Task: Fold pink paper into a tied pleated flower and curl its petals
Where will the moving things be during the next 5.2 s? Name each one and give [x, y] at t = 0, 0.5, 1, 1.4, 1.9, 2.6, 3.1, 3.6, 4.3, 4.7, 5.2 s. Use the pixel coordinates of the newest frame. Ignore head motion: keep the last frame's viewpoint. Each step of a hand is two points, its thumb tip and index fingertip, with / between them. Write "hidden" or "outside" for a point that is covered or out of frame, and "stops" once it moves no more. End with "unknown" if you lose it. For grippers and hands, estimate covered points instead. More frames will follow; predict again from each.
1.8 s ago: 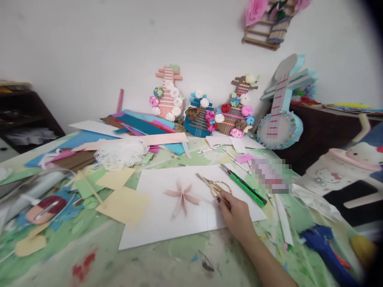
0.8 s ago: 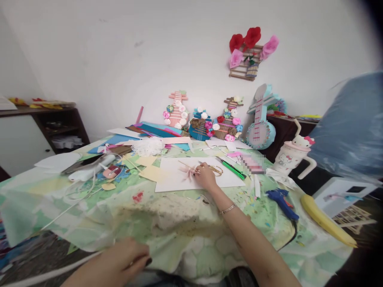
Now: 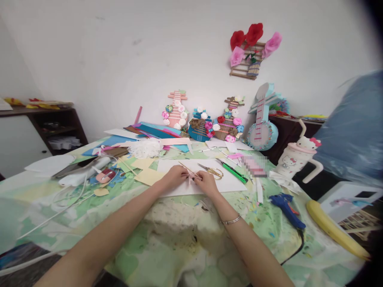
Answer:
pink pleated paper flower: [190, 176] [190, 177] [189, 175] [188, 176] [187, 175] [189, 182] [187, 182] [185, 177] [189, 181] stops
thin wooden stick: [189, 170] [193, 173] [192, 171] [192, 173] [194, 167] [196, 165] [186, 168] [190, 169] [194, 159] stops
left hand: [187, 176]/[188, 179] [187, 177]/[190, 180] [185, 175]/[195, 173] [185, 177]/[194, 171] [182, 169]/[185, 165] [187, 167]/[186, 169] [188, 174]/[187, 174] [186, 166]/[184, 164] [189, 170]/[189, 166] stops
right hand: [195, 178]/[194, 180] [199, 177]/[197, 178] [199, 173]/[196, 174] [201, 175]/[196, 172] [201, 173]/[199, 172] [198, 172]/[193, 170] [192, 178]/[189, 176] [195, 177]/[194, 177] [191, 174]/[192, 172] stops

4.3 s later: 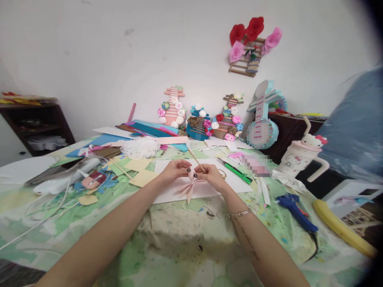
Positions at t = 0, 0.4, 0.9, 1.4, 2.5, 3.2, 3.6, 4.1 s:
left hand: [192, 171]/[190, 166] [191, 171]/[191, 166] [191, 172]/[191, 167] [190, 172]/[190, 166] [189, 176]/[192, 168] [189, 175]/[192, 167] [191, 176]/[190, 169] [193, 174]/[192, 174]

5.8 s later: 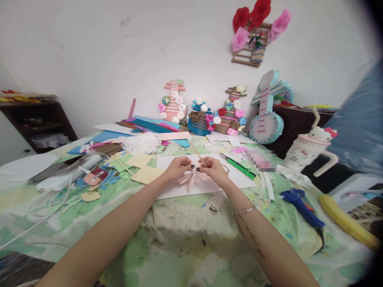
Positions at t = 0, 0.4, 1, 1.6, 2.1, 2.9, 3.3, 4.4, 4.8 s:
thin wooden stick: [198, 155] [197, 156] [197, 155] [196, 156] [197, 156] [197, 163] stops
right hand: [197, 169]/[199, 164] [197, 169]/[199, 165] [199, 170]/[198, 164] [198, 170]/[198, 165] [199, 164]/[198, 164] [210, 166]/[200, 163] [209, 166]/[200, 162] stops

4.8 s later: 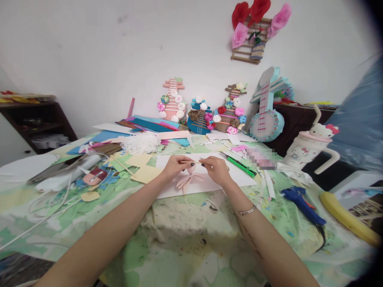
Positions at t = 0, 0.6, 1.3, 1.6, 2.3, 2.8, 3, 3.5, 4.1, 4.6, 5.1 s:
right hand: [206, 163]/[198, 162] [203, 164]/[192, 160] [203, 163]/[193, 160] [202, 165]/[199, 159] [198, 164]/[198, 166] stops

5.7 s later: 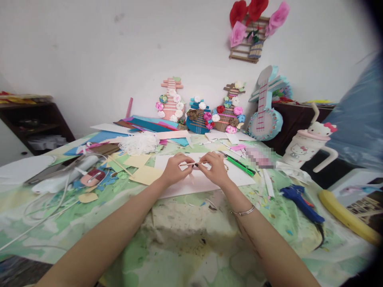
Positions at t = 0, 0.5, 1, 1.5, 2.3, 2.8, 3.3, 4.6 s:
left hand: [191, 166]/[194, 164] [190, 164]/[193, 163] [191, 165]/[193, 165] [190, 165]/[193, 165] [189, 168]/[193, 163] [188, 165]/[193, 162] [185, 160]/[191, 159] [187, 160]/[190, 156]

